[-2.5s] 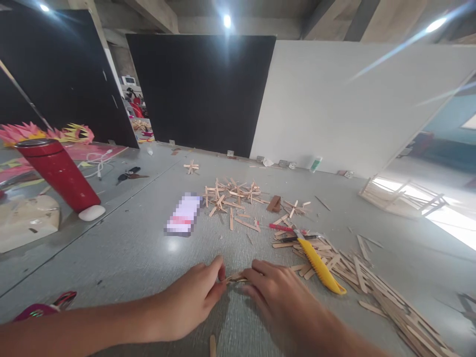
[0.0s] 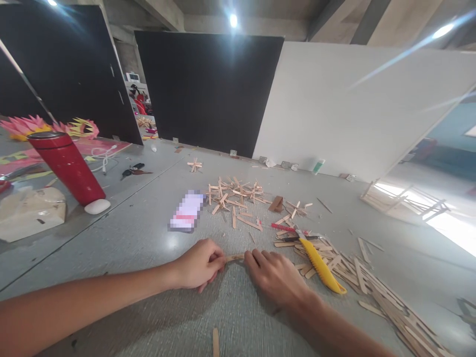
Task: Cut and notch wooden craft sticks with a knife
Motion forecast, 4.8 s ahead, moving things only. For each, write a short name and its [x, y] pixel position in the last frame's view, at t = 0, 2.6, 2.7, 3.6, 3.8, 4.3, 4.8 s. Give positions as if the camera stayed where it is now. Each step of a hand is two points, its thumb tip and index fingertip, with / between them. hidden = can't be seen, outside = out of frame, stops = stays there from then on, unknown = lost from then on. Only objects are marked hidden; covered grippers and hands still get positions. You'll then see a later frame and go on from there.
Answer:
wooden craft stick with a slot: [234, 258] hidden hidden [224, 240] [234, 238] [230, 236] [229, 240]
slim craft knife: hidden hidden [265, 278] [239, 241] stops
right hand: [258, 260]/[253, 265] [218, 263]/[212, 266] [235, 263]/[226, 258] [258, 256]/[241, 239] [257, 248]/[244, 239] [248, 246]/[241, 236] [255, 245]/[241, 240]

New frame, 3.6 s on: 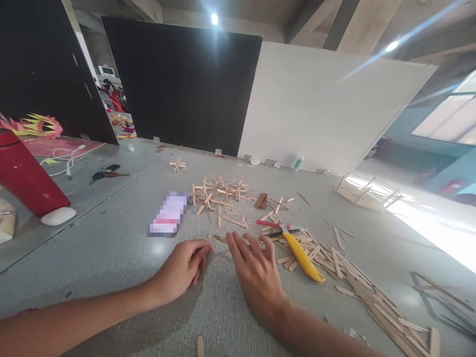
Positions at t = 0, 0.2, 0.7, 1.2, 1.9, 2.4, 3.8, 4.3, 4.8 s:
wooden craft stick with a slot: [208, 241] [218, 238] [214, 237] [212, 241] [217, 245] [219, 240] [209, 232] [207, 242] [208, 244]
slim craft knife: [223, 241] [228, 239] [225, 240] [227, 238] [225, 250] [227, 242] [229, 241] [229, 252] [232, 252]
left hand: [213, 246]/[210, 262] [215, 246]/[213, 258] [214, 242]/[210, 255] [208, 237]/[213, 232] [219, 262]/[226, 249] [223, 256]/[221, 247] [219, 242]/[209, 241] [219, 255]/[208, 249] [216, 256]/[209, 250]
right hand: [242, 254]/[225, 239] [242, 246]/[229, 238] [233, 245]/[225, 235] [240, 243]/[226, 239] [227, 246]/[225, 248] [223, 252]/[224, 244] [234, 241]/[238, 254] [239, 255]/[239, 268] [239, 256]/[240, 269]

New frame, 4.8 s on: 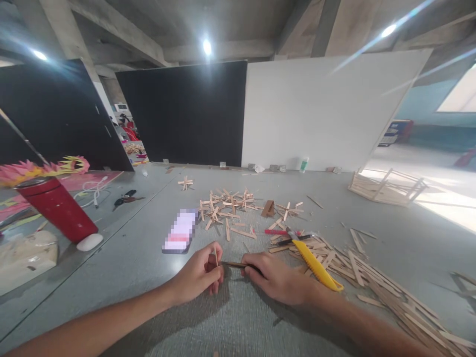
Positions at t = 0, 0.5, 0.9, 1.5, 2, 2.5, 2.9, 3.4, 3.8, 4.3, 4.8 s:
wooden craft stick with a slot: [216, 258] [226, 264] [236, 284] [232, 298] [222, 277] [215, 261] [222, 266] [219, 248] [230, 269] [231, 275] [229, 274]
slim craft knife: [240, 265] [240, 270] [244, 268] [250, 264] [255, 262] [252, 251] [253, 234] [256, 268] [258, 293] stops
left hand: [225, 270]/[218, 264] [227, 275]/[223, 267] [228, 294]/[232, 283] [234, 298]/[230, 308] [221, 268]/[215, 281] [220, 256]/[221, 260] [218, 258]/[217, 273] [219, 255]/[217, 268] [225, 274]/[232, 292] [223, 281]/[235, 285] [223, 277]/[233, 291]
right hand: [247, 268]/[250, 281] [253, 281]/[236, 276] [241, 282]/[239, 285] [243, 294]/[241, 298] [250, 269]/[254, 274] [268, 257]/[249, 248] [267, 253]/[252, 231] [267, 280]/[256, 268] [274, 305]/[263, 297] [274, 302]/[262, 294] [271, 302]/[260, 294]

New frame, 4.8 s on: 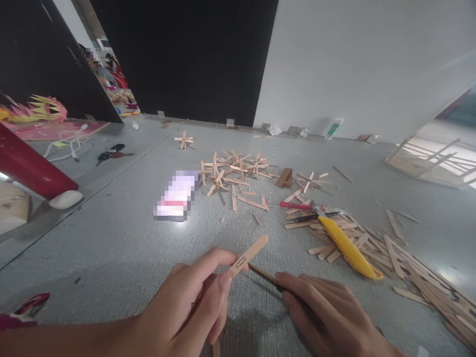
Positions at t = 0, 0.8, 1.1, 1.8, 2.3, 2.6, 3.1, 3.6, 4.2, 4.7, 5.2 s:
wooden craft stick with a slot: [241, 262] [241, 257] [241, 257] [249, 286] [242, 275] [247, 280] [241, 274] [241, 274] [241, 274] stops
slim craft knife: [274, 282] [287, 258] [296, 261] [279, 274] [264, 286] [269, 292] [259, 292] [255, 292] stops
left hand: [234, 270]/[246, 283] [234, 263]/[241, 285] [237, 261]/[241, 285] [243, 274]/[224, 309] [244, 277]/[231, 307] [252, 293]/[245, 315] [242, 276]/[233, 311] [239, 277]/[230, 309] [240, 282]/[231, 307] [235, 281]/[230, 305] [234, 281]/[232, 302]
right hand: [292, 293]/[278, 282] [305, 275]/[286, 251] [306, 280]/[287, 251] [296, 317]/[266, 281] [290, 310]/[267, 274] [277, 301]/[258, 278] [272, 308]/[249, 282] [270, 312]/[250, 284] [270, 308]/[252, 280] [269, 309]/[251, 278] [270, 306]/[252, 275]

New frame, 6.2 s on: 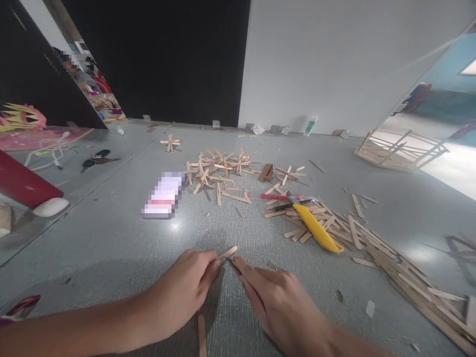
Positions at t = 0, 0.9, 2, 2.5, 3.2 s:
right hand: [248, 281]/[231, 261] [246, 278]/[229, 258] [263, 294]/[233, 261] [253, 282]/[234, 259] [249, 280]/[232, 257]

